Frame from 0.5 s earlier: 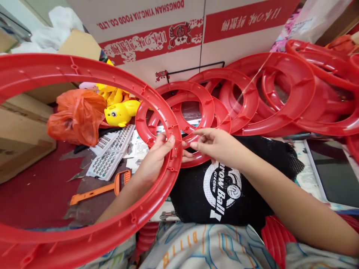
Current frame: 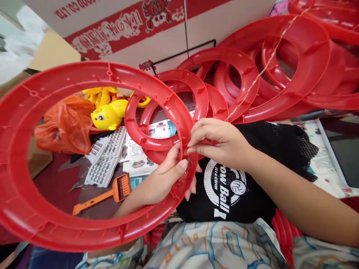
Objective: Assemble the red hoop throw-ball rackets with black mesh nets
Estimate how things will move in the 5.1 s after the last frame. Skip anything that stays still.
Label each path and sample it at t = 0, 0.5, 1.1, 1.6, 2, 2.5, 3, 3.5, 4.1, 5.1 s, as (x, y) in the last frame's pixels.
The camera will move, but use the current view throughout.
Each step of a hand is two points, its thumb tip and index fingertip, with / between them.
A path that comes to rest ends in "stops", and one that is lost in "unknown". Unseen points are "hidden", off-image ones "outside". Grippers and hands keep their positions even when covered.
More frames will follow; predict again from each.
red plastic hoop: (96, 153) (91, 166) (119, 174) (121, 173) (115, 169) (121, 169) (123, 170) (101, 157) (109, 165) (126, 169)
thin LED light wire: (259, 76) (261, 98) (244, 136) (237, 149) (233, 158) (236, 163) (233, 168) (222, 131) (224, 117) (224, 112)
left hand: (192, 157)/(192, 149) (202, 170)/(192, 163) (201, 173)/(198, 163) (200, 170)/(197, 165) (197, 170)/(197, 168) (197, 173)/(196, 171) (196, 171)/(196, 171) (186, 163)/(189, 148) (195, 167)/(194, 160) (195, 167)/(198, 162)
right hand: (186, 147)/(191, 148) (187, 154)/(186, 160) (188, 164)/(190, 168) (185, 163)/(200, 167) (185, 165)/(198, 168) (191, 167)/(201, 171) (189, 165)/(199, 171) (187, 160)/(188, 162) (183, 159)/(185, 157) (189, 157)/(191, 157)

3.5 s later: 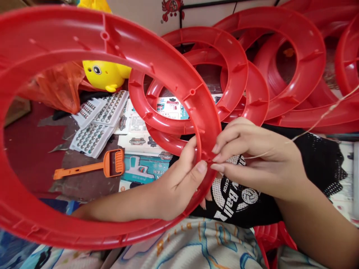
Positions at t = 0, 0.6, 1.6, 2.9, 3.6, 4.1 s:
red plastic hoop: (96, 129) (106, 141) (129, 152) (89, 150) (103, 155) (113, 156)
thin LED light wire: (292, 140) (302, 118) (309, 110) (317, 142) (313, 128) (323, 98)
left hand: (209, 162)/(210, 142) (216, 169)/(214, 160) (218, 170)/(221, 163) (212, 179)/(210, 169) (215, 171)/(218, 155) (228, 194)/(226, 174)
right hand: (212, 160)/(215, 164) (206, 157)/(210, 156) (217, 157)/(221, 159) (214, 158)/(210, 160) (214, 153)/(216, 153) (215, 162)/(217, 161)

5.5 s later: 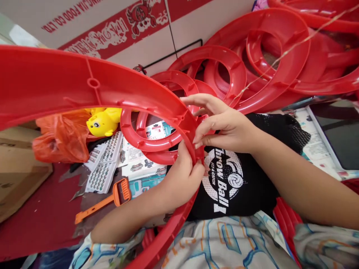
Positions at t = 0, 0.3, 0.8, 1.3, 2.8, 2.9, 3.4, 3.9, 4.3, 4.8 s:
red plastic hoop: (90, 164) (107, 150) (112, 158) (116, 154) (127, 163) (127, 163) (130, 166) (129, 171) (131, 173) (130, 170)
thin LED light wire: (275, 63) (245, 81) (244, 87) (244, 85) (238, 134) (238, 137) (239, 137) (246, 136) (224, 119) (229, 133)
left hand: (201, 161)/(197, 150) (204, 166)/(202, 144) (212, 170)/(207, 156) (213, 170)/(207, 157) (210, 166)/(206, 163) (209, 166)/(205, 163) (211, 165)/(208, 165) (209, 161)/(207, 164) (214, 167)/(210, 170) (214, 167)/(213, 167)
right hand: (195, 143)/(195, 144) (199, 149)/(199, 148) (197, 144)/(200, 147) (197, 142)/(201, 145) (201, 148)/(202, 153) (200, 150)/(203, 153) (202, 149)/(204, 152) (198, 142)/(200, 143) (197, 147)/(200, 145) (199, 142)/(202, 141)

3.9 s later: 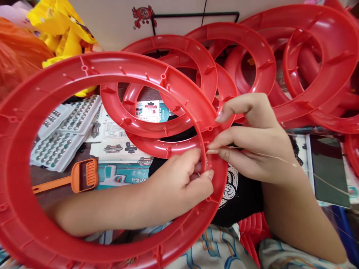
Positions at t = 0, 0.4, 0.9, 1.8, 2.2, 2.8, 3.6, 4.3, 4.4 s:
red plastic hoop: (105, 161) (107, 161) (107, 157) (120, 153) (125, 152) (121, 164) (129, 157) (143, 161) (144, 162)
thin LED light wire: (292, 164) (291, 136) (291, 159) (263, 196) (254, 192) (243, 185) (258, 172) (255, 180) (255, 183)
left hand: (215, 171)/(211, 173) (219, 179)/(212, 180) (221, 180)/(218, 180) (212, 180)/(208, 178) (214, 180)/(210, 180) (212, 176)/(208, 175) (212, 164)/(207, 177) (197, 165)/(196, 178) (198, 169)/(198, 177)
right hand: (212, 145)/(214, 149) (220, 158)/(222, 156) (223, 151)/(227, 150) (215, 150)/(215, 166) (213, 151)/(216, 165) (212, 156)/(211, 162) (209, 155)/(210, 159) (209, 148)/(203, 161) (210, 147)/(205, 162)

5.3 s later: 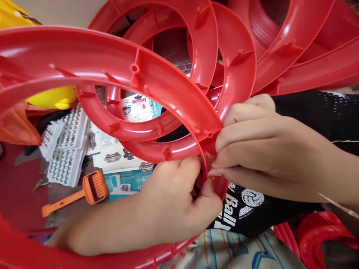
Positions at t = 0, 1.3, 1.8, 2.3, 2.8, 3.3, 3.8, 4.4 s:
red plastic hoop: (95, 157) (120, 156) (116, 153) (90, 157) (72, 165) (68, 179) (82, 178) (86, 171)
thin LED light wire: (325, 199) hidden hidden (311, 211) hidden hidden (313, 231) (309, 228)
left hand: (204, 179)/(195, 187) (203, 180)/(200, 195) (215, 180)/(210, 187) (210, 186)/(203, 152) (213, 191)/(202, 153) (211, 172)/(216, 174) (213, 171)/(211, 173) (220, 187)/(228, 171)

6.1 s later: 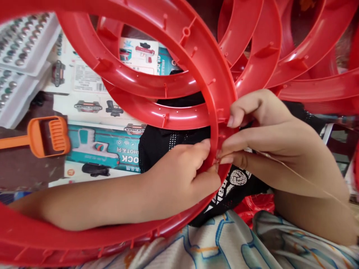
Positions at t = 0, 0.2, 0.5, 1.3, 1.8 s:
red plastic hoop: (101, 123) (104, 125) (102, 124) (98, 124) (94, 128)
thin LED light wire: (292, 171) (287, 181) (281, 196) (308, 212) (323, 137)
left hand: (215, 168)/(215, 171) (215, 170)/(214, 175) (215, 171)/(213, 177) (215, 169)/(220, 155) (217, 172)/(220, 163)

